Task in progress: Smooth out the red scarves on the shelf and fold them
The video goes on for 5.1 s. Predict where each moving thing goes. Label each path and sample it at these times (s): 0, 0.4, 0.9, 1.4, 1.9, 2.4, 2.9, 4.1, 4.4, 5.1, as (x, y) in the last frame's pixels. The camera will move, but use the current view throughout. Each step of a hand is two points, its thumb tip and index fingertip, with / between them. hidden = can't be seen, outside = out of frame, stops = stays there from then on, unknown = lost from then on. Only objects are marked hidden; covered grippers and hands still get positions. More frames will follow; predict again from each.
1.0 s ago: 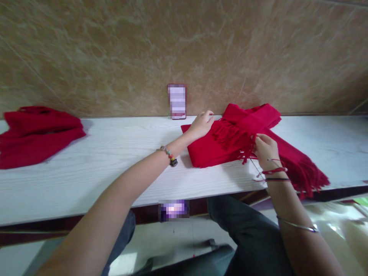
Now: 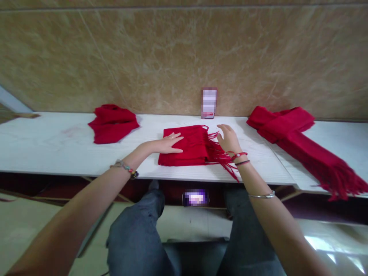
left hand: (181, 150)/(183, 137) (175, 141)/(174, 133) (181, 139)/(182, 131) unknown
right hand: (218, 134)/(215, 126) (185, 144)/(181, 141) (205, 131)/(199, 125) unknown

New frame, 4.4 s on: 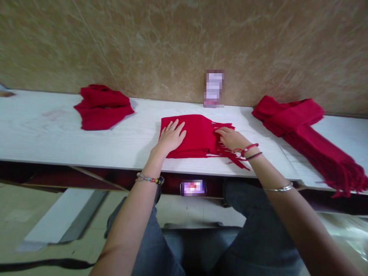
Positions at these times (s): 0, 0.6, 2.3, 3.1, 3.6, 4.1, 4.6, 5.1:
red fringed scarf: (194, 136) (194, 136) (194, 135) (197, 135) (211, 139) (198, 134) stops
right hand: (221, 138)/(214, 133) (219, 152)/(218, 139) (231, 140)/(214, 133) (223, 145)/(205, 137) (241, 142)/(224, 133) (235, 132)/(219, 126) (239, 143)/(224, 131) (238, 141)/(226, 134)

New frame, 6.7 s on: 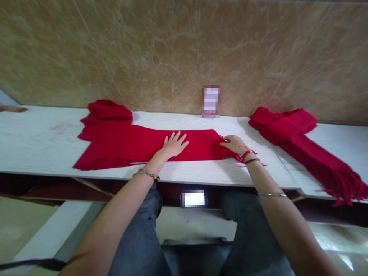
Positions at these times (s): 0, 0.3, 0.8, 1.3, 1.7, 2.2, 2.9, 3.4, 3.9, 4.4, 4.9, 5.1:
right hand: (222, 140)/(221, 139) (210, 139)/(206, 137) (202, 133)/(201, 132) (238, 120)/(234, 117) (219, 147)/(214, 142) (231, 140)/(224, 140) (236, 149)/(231, 150) (256, 150)/(253, 152) (243, 143)/(239, 144) (255, 151)/(253, 153) (245, 153)/(241, 155) (264, 149)/(259, 151)

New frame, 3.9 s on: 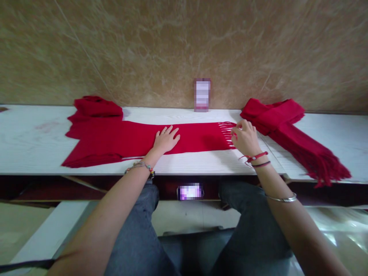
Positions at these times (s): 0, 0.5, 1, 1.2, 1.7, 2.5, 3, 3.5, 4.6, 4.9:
right hand: (233, 135)/(230, 136) (246, 142)/(243, 144) (236, 145)/(232, 147) (254, 141)/(249, 143) (236, 137)/(233, 139) (252, 135)/(250, 138) (251, 138)/(249, 140) (231, 133)/(228, 133) (246, 127)/(242, 127) (237, 126)/(232, 125)

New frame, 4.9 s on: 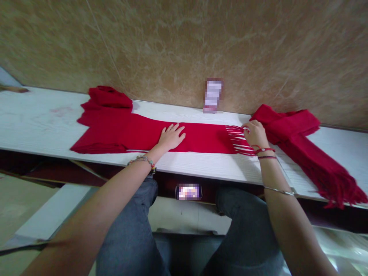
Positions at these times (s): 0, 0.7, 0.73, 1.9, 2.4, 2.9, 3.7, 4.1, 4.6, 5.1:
right hand: (245, 131)/(240, 129) (237, 136)/(231, 136) (239, 136)/(233, 136) (220, 130)/(218, 125) (233, 127)/(232, 122) (250, 129)/(247, 130) (229, 129)/(226, 124) (224, 142)/(221, 134) (187, 144)/(188, 134) (201, 146)/(199, 137)

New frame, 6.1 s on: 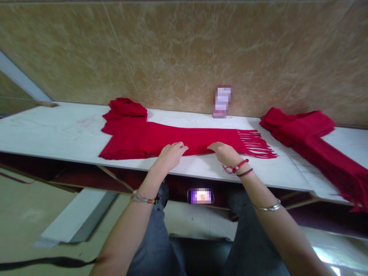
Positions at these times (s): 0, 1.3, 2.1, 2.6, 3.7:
left hand: (177, 152)/(187, 150) (190, 153)/(193, 154) (186, 156)/(196, 157) (193, 144)/(194, 139) (179, 135)/(180, 127)
right hand: (216, 151)/(206, 150) (208, 154)/(203, 153) (213, 155)/(201, 158) (205, 156)/(203, 145) (213, 132)/(211, 125)

